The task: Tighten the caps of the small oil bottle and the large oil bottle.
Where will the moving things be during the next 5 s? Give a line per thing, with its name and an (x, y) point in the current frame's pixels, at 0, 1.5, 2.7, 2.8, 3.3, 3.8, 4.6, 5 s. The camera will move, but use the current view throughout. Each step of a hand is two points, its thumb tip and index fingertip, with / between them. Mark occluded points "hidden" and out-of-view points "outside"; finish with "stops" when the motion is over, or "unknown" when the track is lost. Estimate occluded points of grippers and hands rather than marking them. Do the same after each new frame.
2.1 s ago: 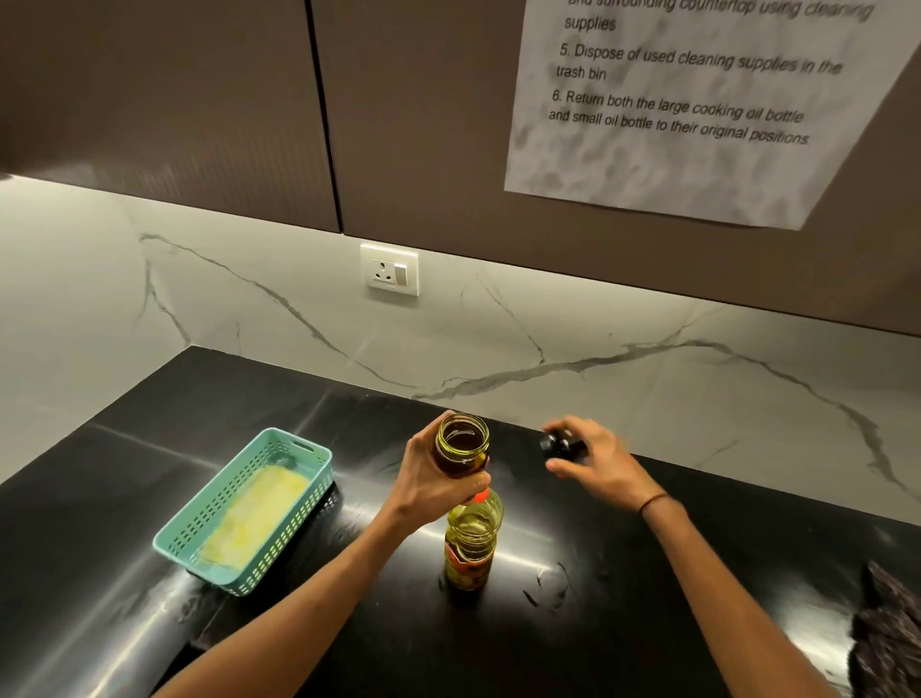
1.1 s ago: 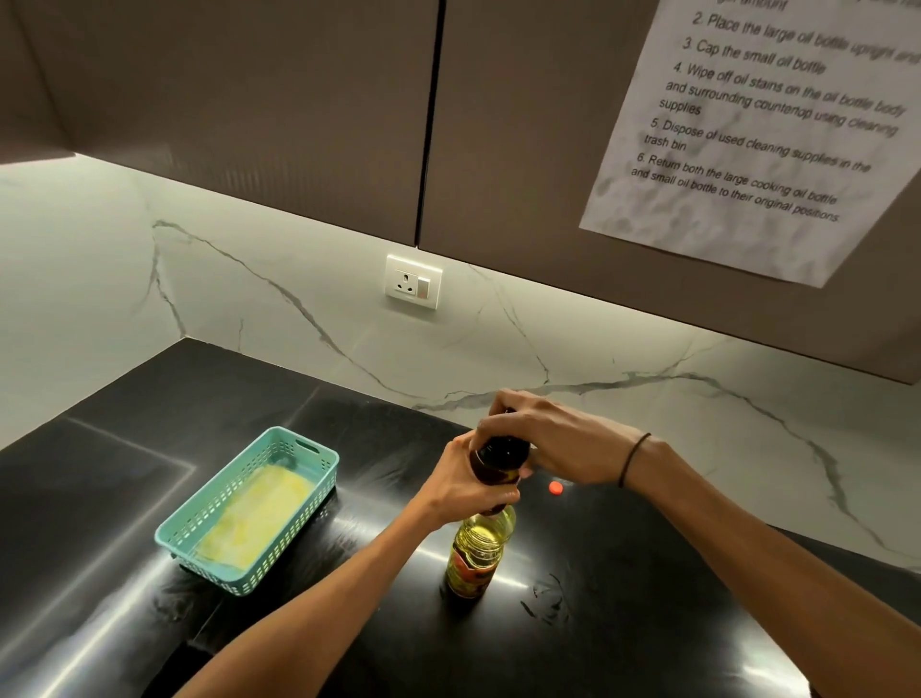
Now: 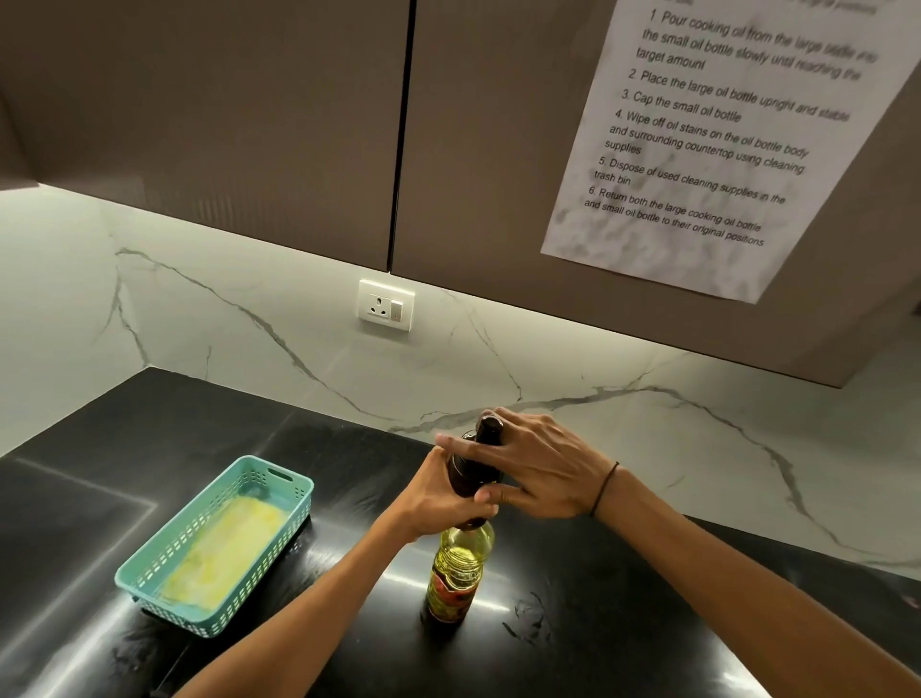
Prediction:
small dark glass oil bottle: (469, 482) (473, 462) (553, 478) (573, 488) (585, 580) (571, 623) (563, 630) (563, 630)
black spout cap: (484, 438) (491, 407) (563, 449) (582, 459) (594, 560) (581, 605) (581, 604) hidden
left hand: (501, 503)/(496, 468) (505, 495)/(506, 475) (571, 510)/(567, 473) (583, 523)/(566, 464) (587, 605)/(590, 568) (570, 631)/(582, 600) (499, 663)/(499, 615) (464, 623)/(445, 601)
right hand: (473, 486)/(441, 426) (461, 426)/(469, 416) (524, 488)/(560, 454) (542, 494)/(575, 460) (567, 587)/(594, 556) (556, 626)/(578, 597) (550, 498)/(547, 479) (536, 533)/(525, 514)

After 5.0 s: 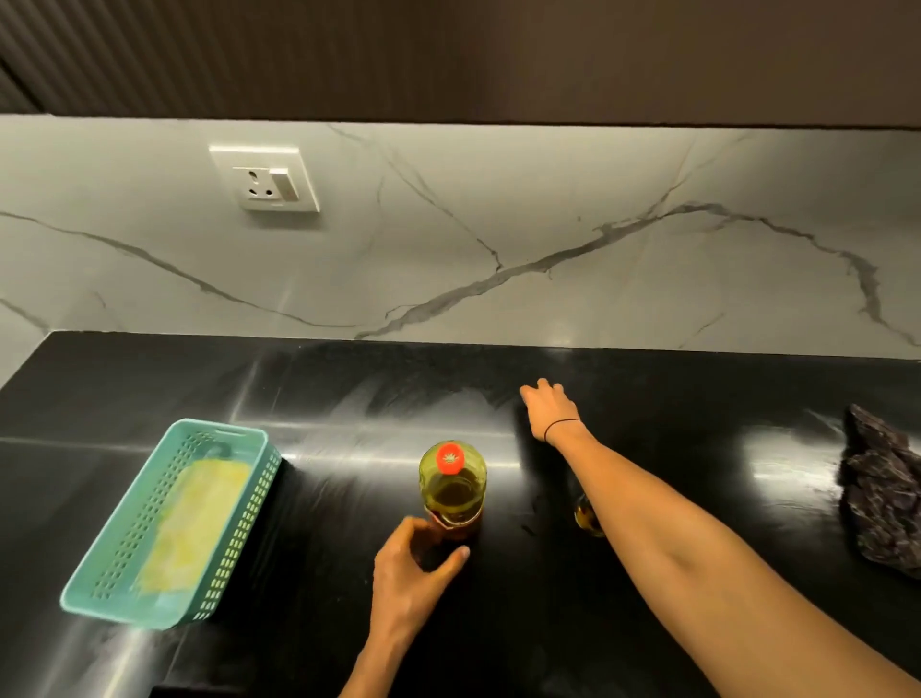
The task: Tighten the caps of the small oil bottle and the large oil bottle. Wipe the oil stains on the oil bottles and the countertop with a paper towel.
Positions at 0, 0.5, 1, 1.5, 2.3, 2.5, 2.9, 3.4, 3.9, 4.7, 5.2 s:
large plastic oil bottle: (453, 491) (451, 489) (453, 491) (457, 504) (445, 500) (443, 502) (442, 500) (422, 506) stops
red bottle cap: (518, 396) (468, 422) (448, 457) hidden hidden hidden (445, 442) (454, 445) (464, 449) stops
left hand: (470, 556)/(444, 538) (484, 511)/(441, 444) (488, 505)/(451, 443) (493, 508)/(456, 466) (486, 495)/(443, 432) (484, 500)/(447, 450) (484, 497)/(446, 454) (347, 507)/(334, 437) (120, 533)/(128, 510) (146, 534)/(149, 513) (138, 512)/(137, 479)
right hand: (547, 419)/(531, 398) (465, 430)/(457, 421) (457, 464)/(430, 454) (447, 448)/(482, 466) (426, 429)/(449, 444) (409, 436)/(449, 449) (420, 448)/(466, 463) (317, 421)/(346, 402) (188, 479)/(189, 462) (214, 466)/(212, 452) (192, 472)/(184, 476)

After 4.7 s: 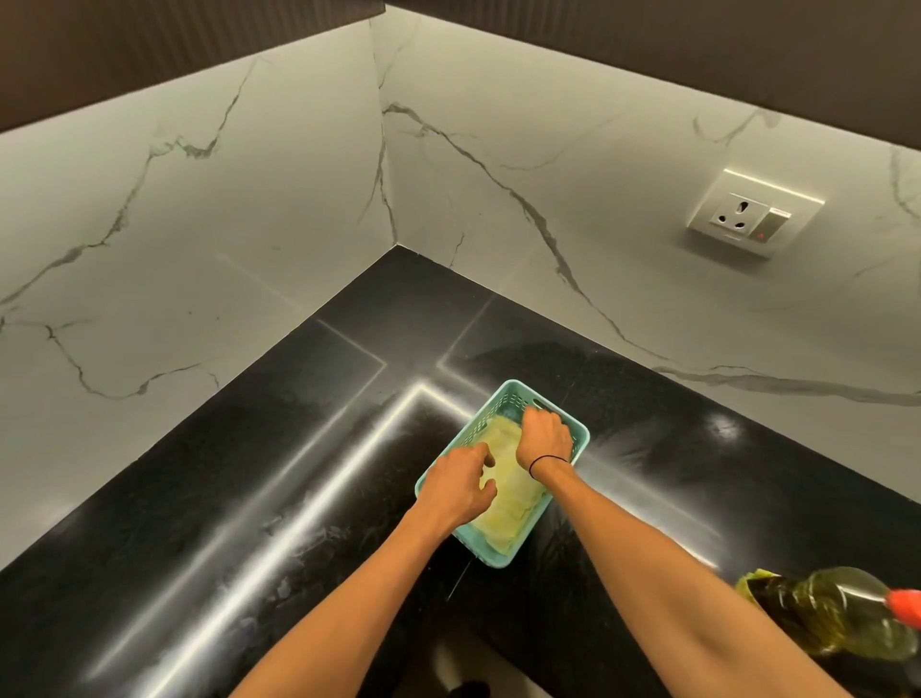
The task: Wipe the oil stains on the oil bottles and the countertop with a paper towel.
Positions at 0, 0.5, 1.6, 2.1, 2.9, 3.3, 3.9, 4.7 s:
red bottle cap: (905, 607) (905, 607) (905, 607) (905, 607) (905, 607) (880, 595) (848, 579) (845, 584)
yellowish paper towel: (507, 482) (503, 480) (498, 474) (623, 463) (891, 633) (911, 636) outside (916, 616)
left hand: (492, 478)/(490, 457) (494, 457)/(495, 425) (509, 432)/(503, 429) (612, 389)/(606, 395) (870, 512)/(867, 543) (814, 651)/(831, 647) (877, 687)/(847, 603) (863, 674)/(850, 616)
right hand: (535, 441)/(531, 425) (524, 438)/(519, 439) (535, 465)/(551, 460) (668, 426)/(675, 423) outside outside outside (908, 625)/(900, 584)

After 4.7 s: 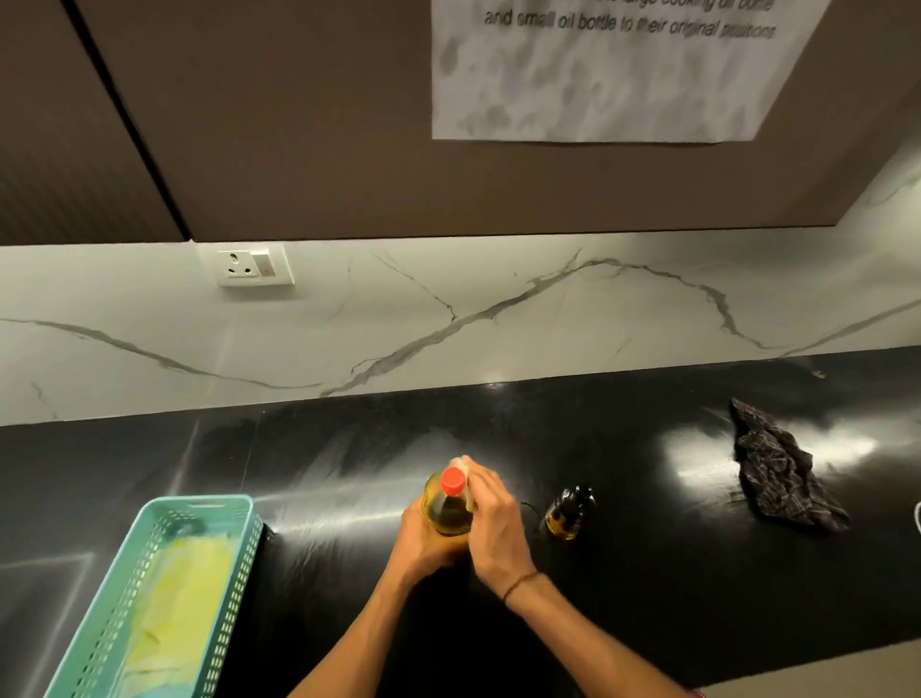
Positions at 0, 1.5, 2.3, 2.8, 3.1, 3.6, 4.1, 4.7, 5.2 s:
large plastic oil bottle: (449, 509) (450, 518) (452, 524) (455, 526) (453, 528) (454, 530) (455, 529) (448, 582) (458, 534)
yellowish paper towel: (465, 478) (434, 530) (439, 541) (474, 482) (474, 498) (455, 477) (479, 496) (484, 502) (487, 506)
left hand: (480, 534)/(464, 499) (476, 520)/(483, 518) (467, 529)/(464, 524) (475, 556)/(461, 513) (475, 556)/(463, 512) (477, 556)/(464, 508) (480, 557)/(464, 504) (463, 528)/(454, 510) (478, 563)/(468, 515)
right hand: (460, 488)/(450, 463) (463, 538)/(451, 529) (460, 551)/(449, 539) (485, 485)/(475, 479) (481, 504)/(459, 481) (475, 476)/(466, 475) (486, 497)/(481, 500) (422, 536)/(425, 542) (494, 509)/(481, 503)

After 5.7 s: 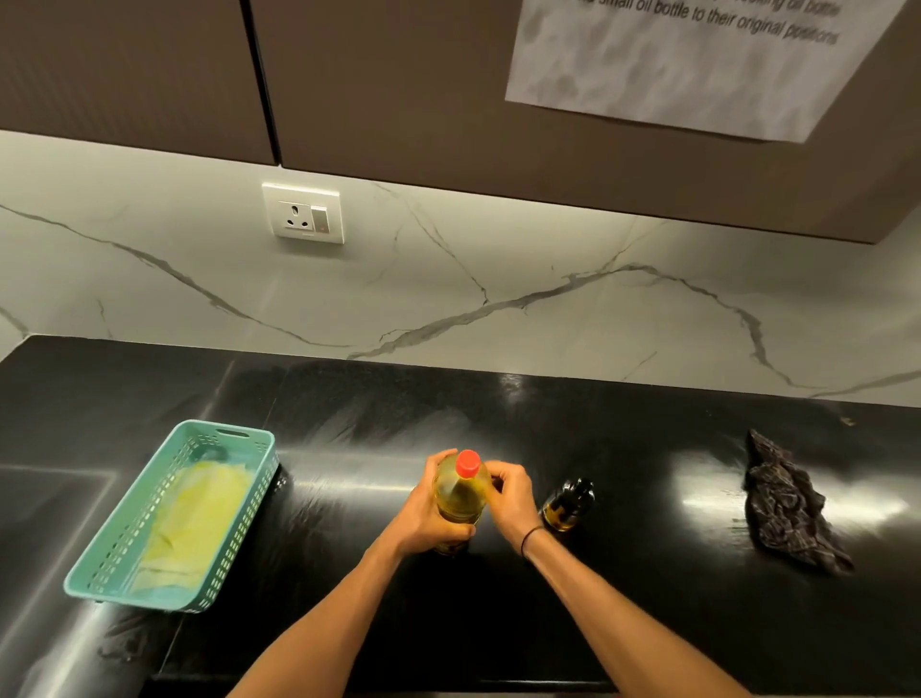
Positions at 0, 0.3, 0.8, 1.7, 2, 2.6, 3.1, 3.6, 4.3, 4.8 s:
large plastic oil bottle: (459, 499) (458, 498) (444, 471) (453, 396) (458, 391) (494, 435) (485, 416) (531, 456) (444, 418) (453, 414)
red bottle cap: (468, 463) (463, 464) (443, 404) (429, 323) (426, 304) (406, 280) (394, 271) (429, 283) (321, 315) (319, 298)
yellowish paper towel: (492, 484) hidden hidden (462, 449) (483, 442) (531, 428) (533, 484) (543, 480) (554, 474) (536, 433)
left hand: (470, 529)/(457, 459) (485, 532)/(464, 455) (472, 475)/(461, 447) (505, 386)/(458, 373) (505, 371)/(466, 369) (530, 409)/(493, 363) (525, 393)/(486, 352) (568, 423)/(522, 376) (486, 402)/(417, 347) (486, 389)/(432, 344)
right hand: (474, 480)/(471, 488) (491, 507)/(479, 513) (470, 482)/(462, 473) (437, 462)/(445, 452) (491, 436)/(485, 418) (518, 434)/(514, 445) (541, 484)/(545, 460) (520, 463)/(492, 457) (551, 482)/(553, 480) (517, 452)/(513, 446)

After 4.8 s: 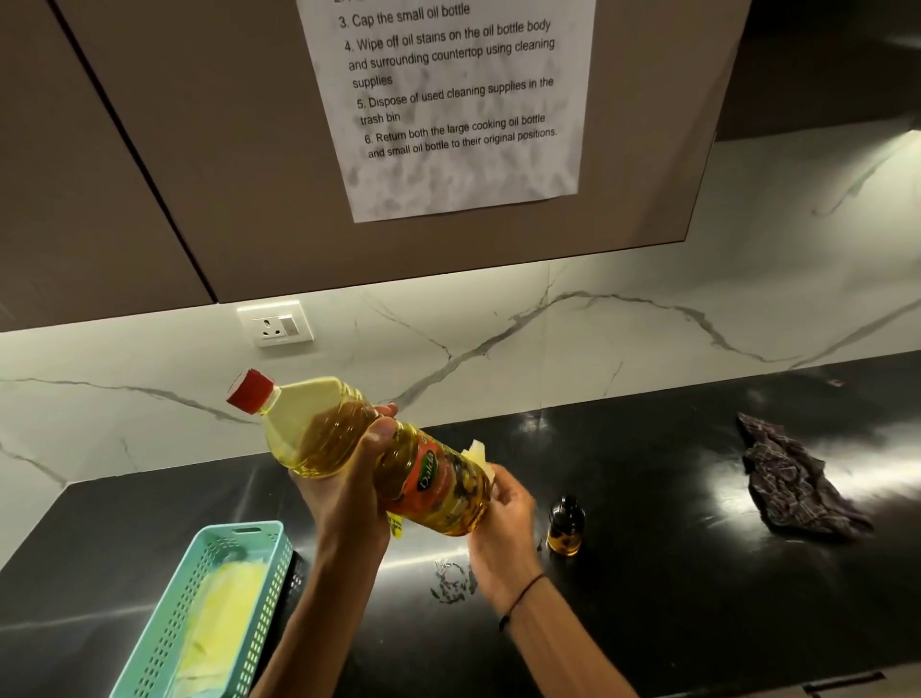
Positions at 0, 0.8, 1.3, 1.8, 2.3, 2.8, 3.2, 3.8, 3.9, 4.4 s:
large plastic oil bottle: (377, 455) (375, 446) (353, 442) (358, 450) (336, 476) (295, 507) (290, 525) (312, 485) (321, 487) (331, 498)
red bottle cap: (250, 390) (263, 378) (220, 383) (232, 384) (217, 419) (176, 456) (186, 477) (237, 435) (249, 434) (267, 437)
yellowish paper towel: (478, 459) (482, 485) (464, 510) (446, 535) (429, 557) (494, 546) (470, 498) hidden hidden hidden
left hand: (387, 428)/(359, 404) (386, 412)/(332, 406) (352, 407)/(324, 403) (364, 416)/(333, 406) (347, 443)/(304, 439) (302, 478)/(276, 471) (308, 499)/(287, 486) (329, 458)/(305, 440) (338, 457)/(317, 445) (346, 469)/(329, 462)
right hand: (465, 480)/(460, 475) (477, 485)/(474, 484) (464, 512)/(468, 482) (446, 507)/(449, 503) (434, 551)/(424, 539) (501, 552)/(498, 543) (481, 505)/(478, 502) (468, 539)/(461, 543) (414, 618)/(405, 613) (435, 645)/(422, 637)

